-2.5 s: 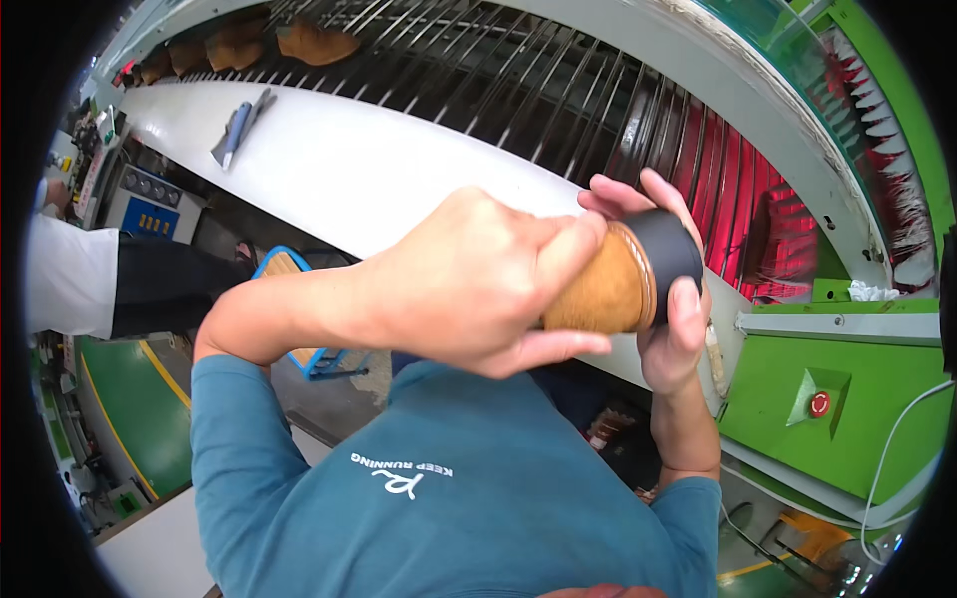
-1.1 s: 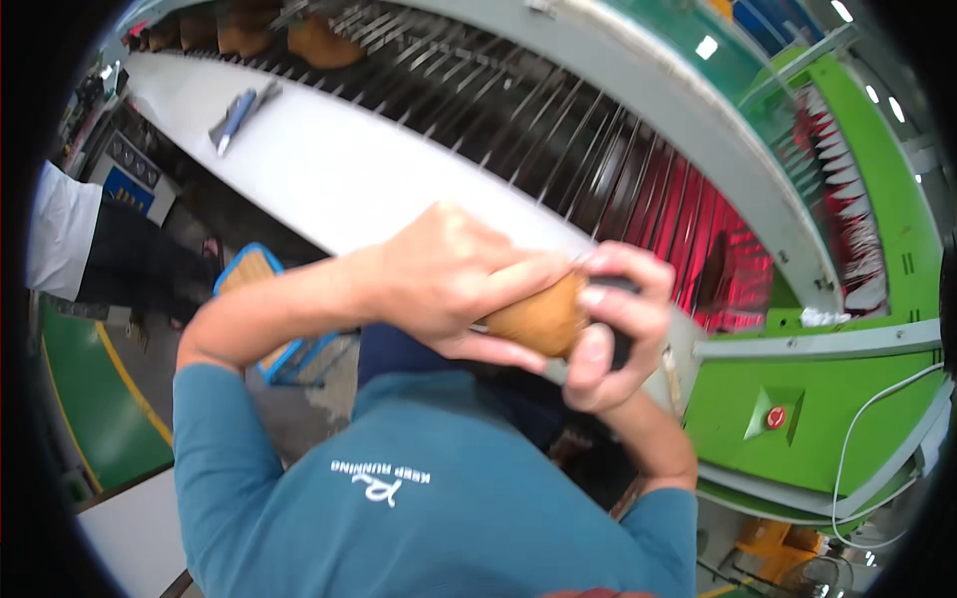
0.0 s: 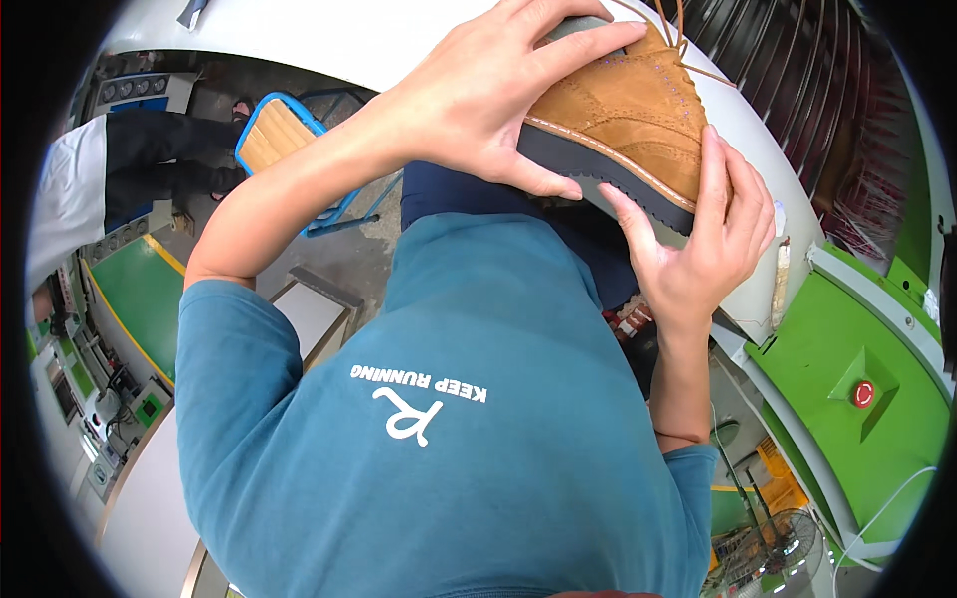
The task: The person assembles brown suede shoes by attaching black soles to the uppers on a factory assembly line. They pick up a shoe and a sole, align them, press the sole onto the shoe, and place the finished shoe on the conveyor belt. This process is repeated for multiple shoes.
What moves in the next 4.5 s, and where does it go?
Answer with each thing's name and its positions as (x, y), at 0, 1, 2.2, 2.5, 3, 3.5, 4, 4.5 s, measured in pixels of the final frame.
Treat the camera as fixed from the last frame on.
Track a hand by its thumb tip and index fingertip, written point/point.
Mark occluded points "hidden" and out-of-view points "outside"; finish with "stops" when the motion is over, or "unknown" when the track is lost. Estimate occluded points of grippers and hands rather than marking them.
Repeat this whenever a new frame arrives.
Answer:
brown suede shoe with black sole: (613, 120) (655, 155) (641, 157) (658, 149) (681, 119) (620, 122) (653, 122) (658, 129)
left hand: (576, 177)/(652, 17) (644, 235)/(723, 145) (613, 217)/(715, 171) (635, 214)/(706, 155) outside outside (622, 183)/(690, 37) (650, 173)/(697, 54)
right hand: (610, 187)/(706, 127) (643, 226)/(721, 166) (657, 256)/(717, 188) (666, 256)/(746, 170) (786, 170)/(766, 131) (731, 114)/(730, 96) (685, 137)/(739, 86) (635, 189)/(741, 109)

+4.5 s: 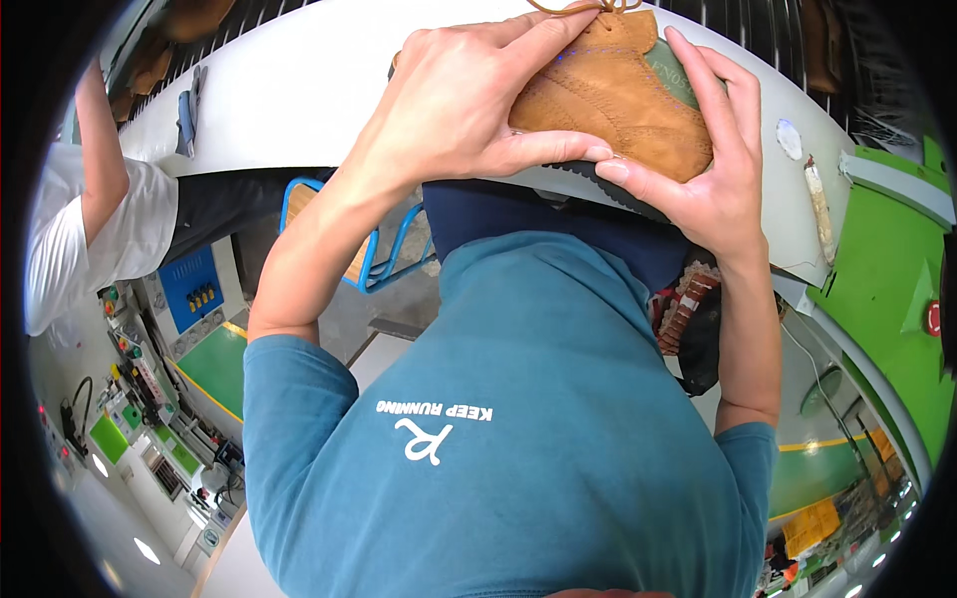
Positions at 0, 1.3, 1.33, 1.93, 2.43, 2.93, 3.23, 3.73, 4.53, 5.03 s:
brown suede shoe with black sole: (591, 102) (452, 155) (446, 158) (466, 87) (503, 59) (535, 80) (527, 61) (575, 69) (568, 99) hidden
left hand: (600, 150)/(589, 4) (504, 256)/(510, 166) (501, 254)/(505, 164) (557, 266)/(586, 112) outside outside outside outside (336, 110)/outside (421, 10)/outside
right hand: (604, 169)/(665, 35) (461, 309)/(334, 45) (469, 316)/(335, 40) (475, 185)/outside (560, 189)/(615, 66) (539, 213)/(597, 130) (550, 199)/(612, 127) (630, 183)/(690, 81) (682, 263)/(720, 82) (916, 225)/(876, 78)

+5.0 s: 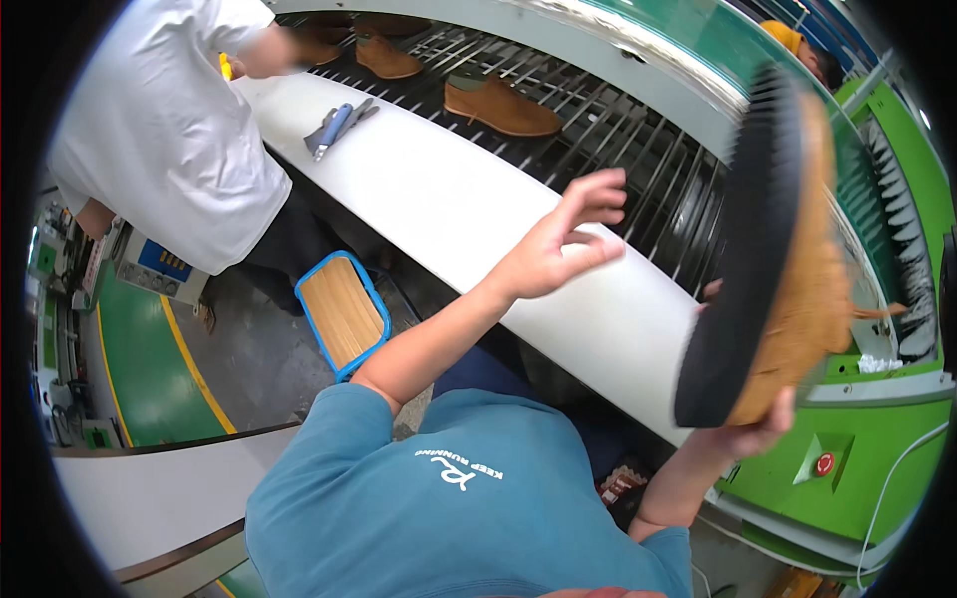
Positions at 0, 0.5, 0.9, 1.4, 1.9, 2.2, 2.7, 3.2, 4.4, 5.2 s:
brown suede shoe with black sole: (770, 262) (740, 24) (713, 23) stops
left hand: (613, 256)/(611, 181) (576, 298)/(574, 281) (573, 297)/(571, 282) (571, 298)/(573, 283) (572, 298)/(573, 284) (573, 299)/(574, 284) (571, 300)/(576, 283) (574, 299)/(578, 284) (569, 299)/(575, 285) (581, 304)/(584, 289)
right hand: (782, 388)/(781, 330) (766, 18)/(793, 22) (751, 44)/(758, 28) (707, 451)/(733, 435) (752, 481)/(761, 461) (751, 483)/(763, 477) (762, 479)/(771, 479) (766, 483)/(785, 475) (800, 487)/(810, 489) (766, 481)/(789, 473)

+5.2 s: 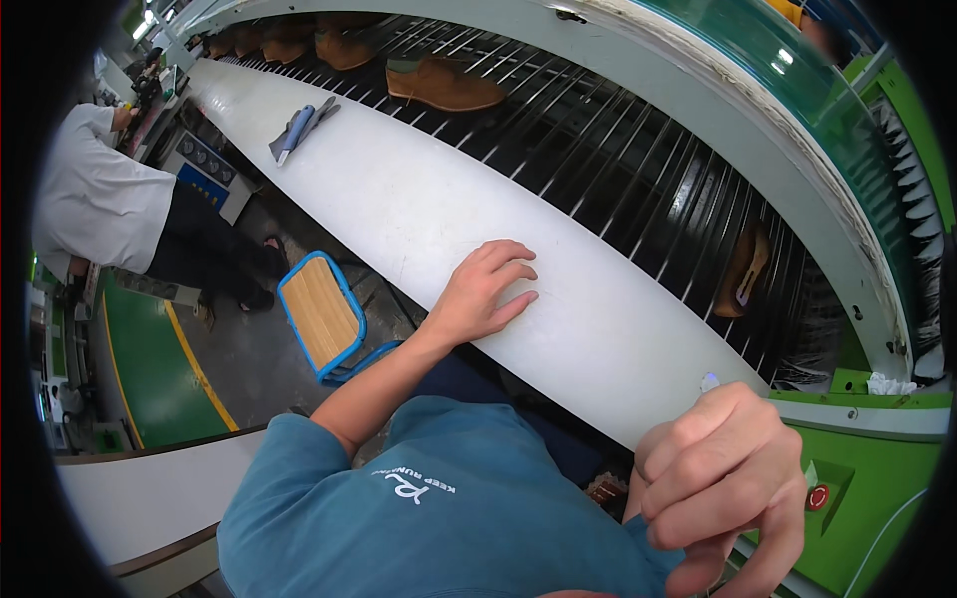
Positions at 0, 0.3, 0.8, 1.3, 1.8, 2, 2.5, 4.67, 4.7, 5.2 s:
left hand: (528, 296)/(530, 279) (530, 297)/(531, 281) (524, 296)/(527, 280) (526, 296)/(529, 279) (529, 302)/(531, 285) (540, 306)/(541, 288) (548, 307)/(546, 292) unknown
right hand: (653, 594)/(689, 596) (637, 577)/(665, 591) (704, 583)/outside (658, 566)/(677, 556) (529, 419)/(512, 393) (540, 429)/(528, 409) (560, 428)/(545, 411) unknown

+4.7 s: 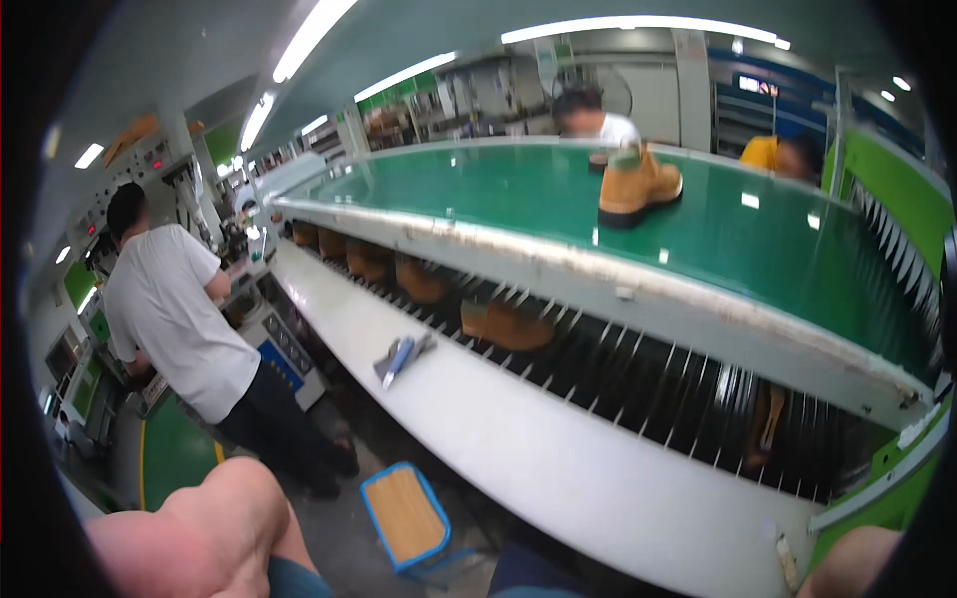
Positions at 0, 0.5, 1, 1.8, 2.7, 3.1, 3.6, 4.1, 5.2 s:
black sole with tan rim: hidden hidden hidden hidden (884, 244) (712, 455) (678, 462) (666, 472) (609, 471)
right hand: (818, 542)/(826, 483) (801, 552)/(808, 491) unknown

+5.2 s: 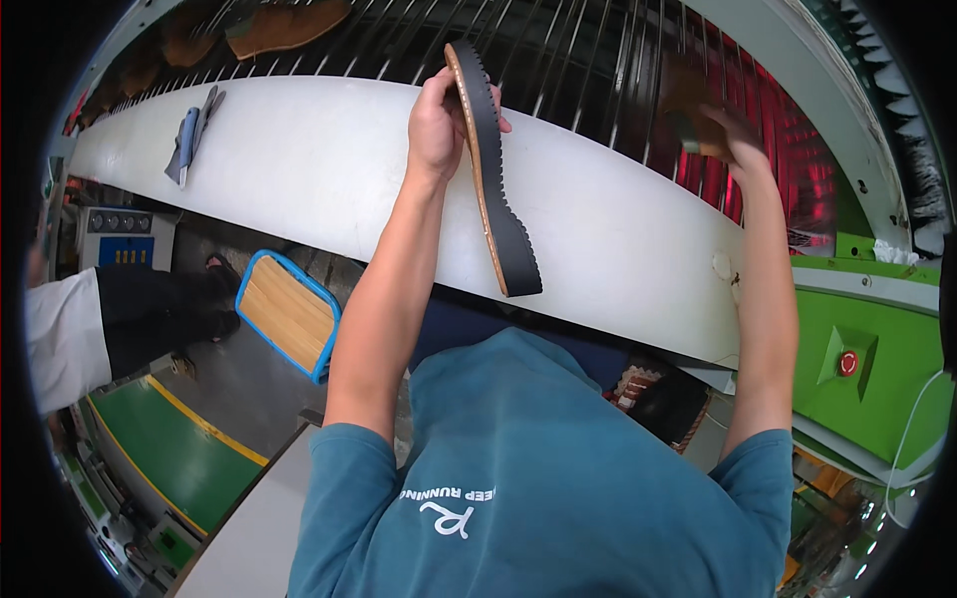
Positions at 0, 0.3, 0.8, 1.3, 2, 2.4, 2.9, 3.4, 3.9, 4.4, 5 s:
black sole with tan rim: (493, 172) (501, 169) (537, 159) (571, 152) (632, 215) (628, 185) (618, 167) stops
brown suede upper on green last: (694, 117) (714, 168) (687, 179) (705, 196) (662, 272) (636, 296) (614, 289) (616, 288) (613, 285) (612, 289) (611, 294)
left hand: (450, 71)/(489, 78) (454, 65)/(481, 72) (515, 75)/(495, 75) (512, 18)/(562, 47) (465, 108)/(605, 88) (664, 287)/(651, 112) (660, 288)/(644, 115) (662, 281)/(638, 115) (661, 274)/(636, 113) (655, 274)/(629, 114) (654, 275)/(629, 122)
right hand: (709, 106)/(712, 101) (761, 174)/(711, 138) (690, 205)/(689, 164) (650, 250)/(718, 209) (596, 366)/(689, 277) (564, 381)/(640, 276) (554, 385)/(629, 275) (555, 387)/(633, 276) stops

